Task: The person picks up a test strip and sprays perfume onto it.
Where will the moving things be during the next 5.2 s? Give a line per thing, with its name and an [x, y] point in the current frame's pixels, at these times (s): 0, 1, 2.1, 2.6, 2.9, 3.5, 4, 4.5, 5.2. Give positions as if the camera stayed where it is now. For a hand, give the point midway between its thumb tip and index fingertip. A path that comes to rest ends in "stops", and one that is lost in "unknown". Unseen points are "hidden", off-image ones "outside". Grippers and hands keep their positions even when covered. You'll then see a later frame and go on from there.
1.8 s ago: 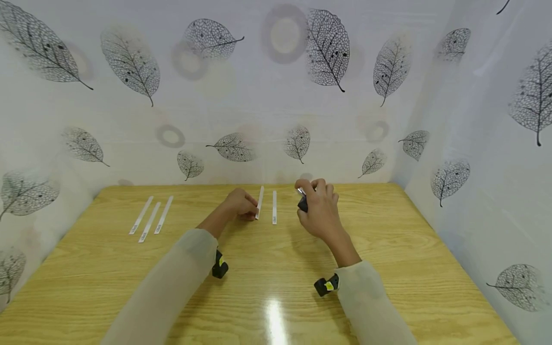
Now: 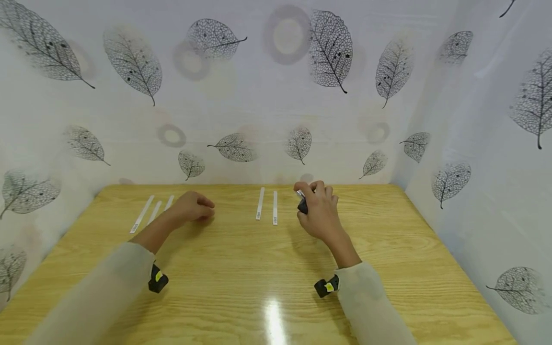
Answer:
white paper test strip: [168, 204] [168, 204] [163, 214] [163, 214] [164, 213] [166, 213] [174, 206] [192, 202] [216, 200]
left hand: [213, 210] [171, 215] [160, 223] [160, 224] [160, 224] [163, 221] [169, 214] [188, 207] [213, 205]

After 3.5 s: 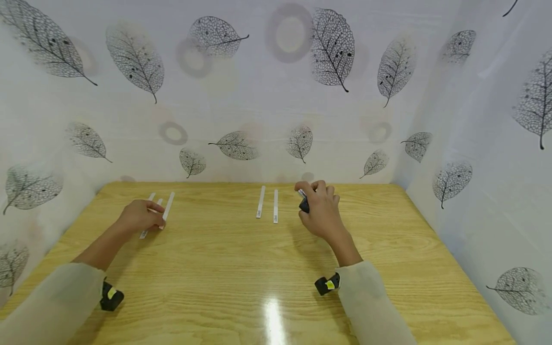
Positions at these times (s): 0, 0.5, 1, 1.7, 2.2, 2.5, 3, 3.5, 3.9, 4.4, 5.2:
white paper test strip: [167, 210] [174, 204] [193, 199] [217, 197] [234, 196] [244, 197] [255, 198] [259, 199] [265, 203] [272, 210] [280, 217]
left hand: [164, 218] [171, 211] [189, 204] [213, 203] [229, 204] [239, 204] [250, 207] [253, 209] [259, 214] [267, 220] [273, 227]

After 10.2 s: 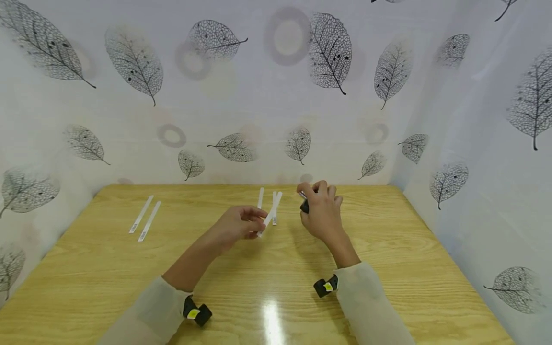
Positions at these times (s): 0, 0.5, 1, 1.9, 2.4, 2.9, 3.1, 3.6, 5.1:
white paper test strip: [272, 214] [255, 209] [247, 207] stops
left hand: [264, 222] [251, 214] [244, 213] [246, 213] [246, 215] [246, 216] [246, 216] [237, 213] [183, 215]

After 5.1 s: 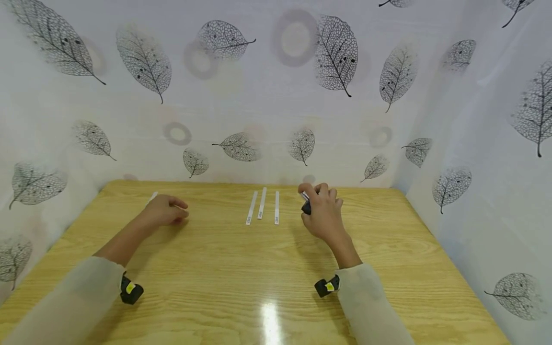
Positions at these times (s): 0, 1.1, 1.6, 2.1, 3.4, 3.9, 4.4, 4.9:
white paper test strip: [154, 217] [154, 217] [154, 218] [154, 217] [157, 216] [157, 216] [162, 213] [171, 211]
left hand: [187, 212] [146, 221] [145, 225] [146, 228] [149, 229] [149, 226] [153, 226] [163, 223]

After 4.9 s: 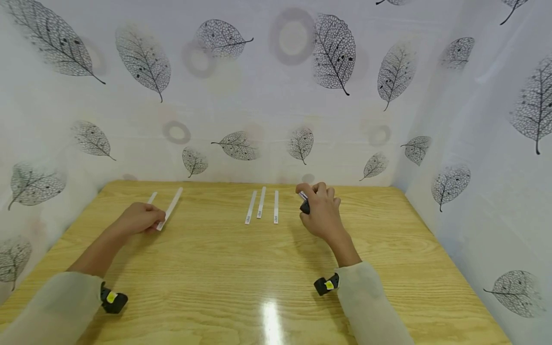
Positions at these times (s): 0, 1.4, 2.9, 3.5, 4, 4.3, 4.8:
white paper test strip: [171, 208] [218, 202] [267, 213] [272, 219] stops
left hand: [163, 220] [208, 215] [258, 224] [263, 231] stops

